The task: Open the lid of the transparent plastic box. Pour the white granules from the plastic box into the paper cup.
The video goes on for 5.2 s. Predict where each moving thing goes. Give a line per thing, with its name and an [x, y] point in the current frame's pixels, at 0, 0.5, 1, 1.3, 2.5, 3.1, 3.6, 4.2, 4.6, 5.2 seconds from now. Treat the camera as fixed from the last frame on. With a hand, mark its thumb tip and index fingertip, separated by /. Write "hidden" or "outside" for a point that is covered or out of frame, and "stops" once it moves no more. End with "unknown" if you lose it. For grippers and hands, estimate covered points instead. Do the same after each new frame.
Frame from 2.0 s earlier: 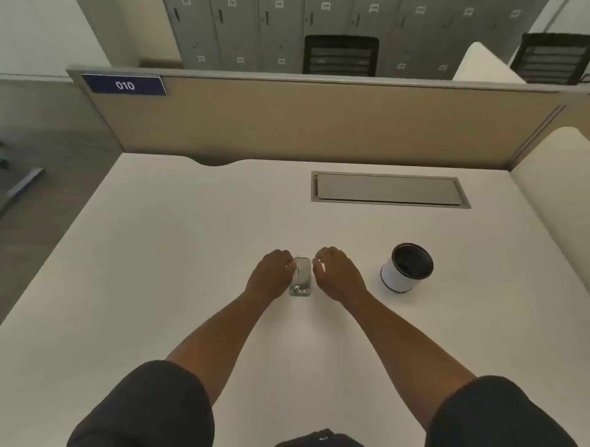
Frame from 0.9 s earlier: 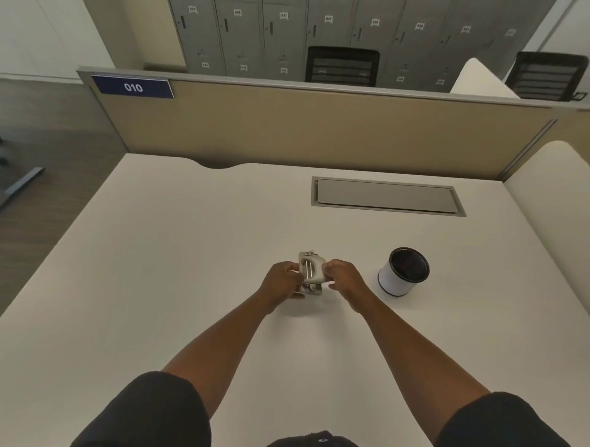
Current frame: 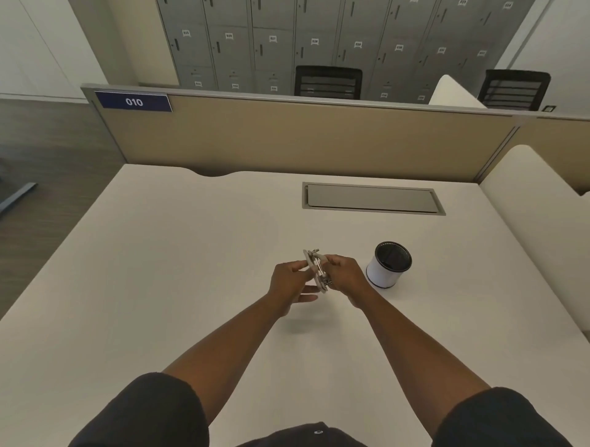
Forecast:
grey metal hole punch: [317, 270] [317, 269] [315, 265] [313, 264] [313, 260] [314, 266] [315, 264] [338, 256] [331, 259] [321, 261]
transparent plastic tray: hidden hidden hidden hidden hidden hidden [307, 271] [311, 268] [302, 267] [297, 265]
left hand: [317, 268]/[320, 267] [300, 260]/[312, 266] [294, 265]/[308, 265] [296, 266]/[309, 264] [316, 282]/[322, 266] [308, 269]/[321, 263] [306, 267]/[319, 263] [300, 268]/[312, 266] [292, 266]/[302, 264] [288, 262]/[297, 262]
right hand: [321, 263]/[314, 267] [323, 261]/[320, 257] [322, 255]/[315, 250] [322, 255]/[313, 251] [323, 251]/[323, 261] [322, 256]/[320, 263] [323, 251]/[317, 254] [341, 251]/[332, 250] [338, 261]/[333, 258] [325, 270]/[328, 267]

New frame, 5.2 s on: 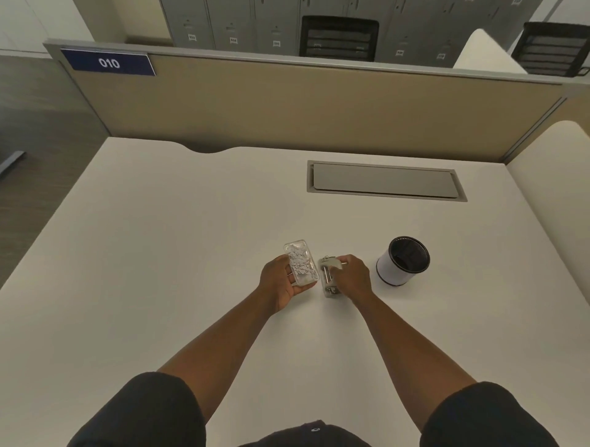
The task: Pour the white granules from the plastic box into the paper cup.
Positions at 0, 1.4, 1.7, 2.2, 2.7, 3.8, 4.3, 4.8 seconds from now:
grey metal hole punch: [330, 276] [385, 287] stops
transparent plastic tray: [301, 263] [411, 232] [415, 238] [415, 244] [419, 248] [422, 238] [420, 235] [416, 233]
left hand: [291, 260]/[301, 259] [395, 224]/[404, 232] [399, 227]/[401, 241] [400, 231]/[399, 243] [403, 243]/[408, 247] [410, 237]/[410, 236] [409, 236]/[409, 236] [405, 234]/[404, 233]
right hand: [332, 268]/[335, 263] [428, 238]/[422, 235] [431, 241]/[428, 237] [432, 249]/[428, 241] [440, 253]/[432, 255] [433, 250]/[433, 243] [431, 242]/[430, 248] [417, 248]/[426, 235]

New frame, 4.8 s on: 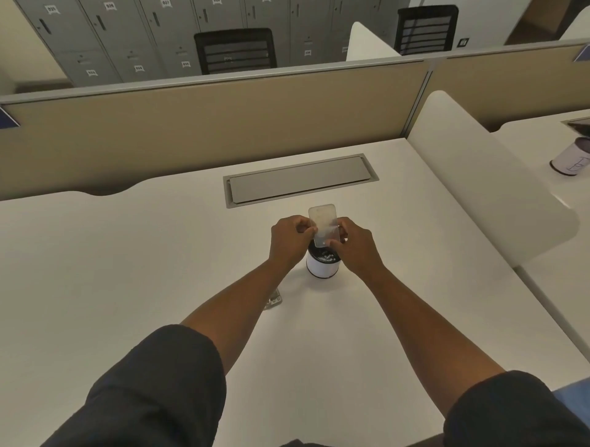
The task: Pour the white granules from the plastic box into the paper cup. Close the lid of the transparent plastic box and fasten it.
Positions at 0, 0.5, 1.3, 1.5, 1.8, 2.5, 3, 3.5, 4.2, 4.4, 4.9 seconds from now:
grey metal hole punch: [274, 300] [274, 300] [274, 300] [274, 300] [274, 300] [240, 304] [222, 301] [210, 315] [205, 320] [206, 318] [191, 329]
transparent plastic tray: [324, 225] [329, 232] [317, 233] [290, 236] [245, 260] [203, 295] [207, 299] [224, 297] [226, 300] [223, 301] hidden
left hand: [313, 229]/[313, 228] [318, 234]/[318, 222] [313, 235]/[311, 238] [283, 234]/[292, 237] [242, 256]/[251, 247] [201, 298]/[196, 268] [202, 308]/[202, 277] [215, 302]/[225, 288] [220, 303]/[235, 286] [223, 298]/[235, 287] [212, 285]/[229, 282]
right hand: [328, 239]/[334, 224] [346, 232]/[344, 227] [334, 232]/[333, 224] [304, 233]/[305, 227] [263, 250]/[261, 255] [262, 280]/[267, 288] [263, 272]/[255, 269] [256, 288]/[243, 281] [256, 289]/[239, 283] [252, 280]/[241, 279] [242, 278]/[233, 277]

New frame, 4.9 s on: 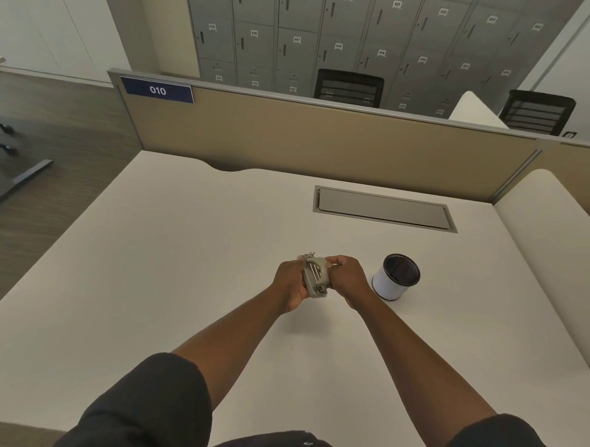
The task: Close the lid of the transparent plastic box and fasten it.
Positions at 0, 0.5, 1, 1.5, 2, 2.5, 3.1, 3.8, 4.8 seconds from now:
grey metal hole punch: [315, 276] [311, 275] [307, 265] [313, 270] [315, 265] [314, 259] [319, 261] [308, 277] [310, 273]
left hand: [303, 263]/[319, 265] [305, 263]/[315, 260] [303, 262]/[309, 254] [300, 261]/[304, 260] [300, 255]/[305, 256] [297, 258]/[299, 258] [303, 275]/[310, 270] [291, 274]/[302, 269] [301, 272]/[303, 280]
right hand: [328, 267]/[320, 263] [323, 267]/[316, 263] [325, 274]/[318, 283] [336, 268]/[329, 273] [341, 262]/[334, 267] [335, 265]/[327, 263] [336, 271]/[332, 272] [323, 279]/[316, 273] [318, 283]/[321, 292]

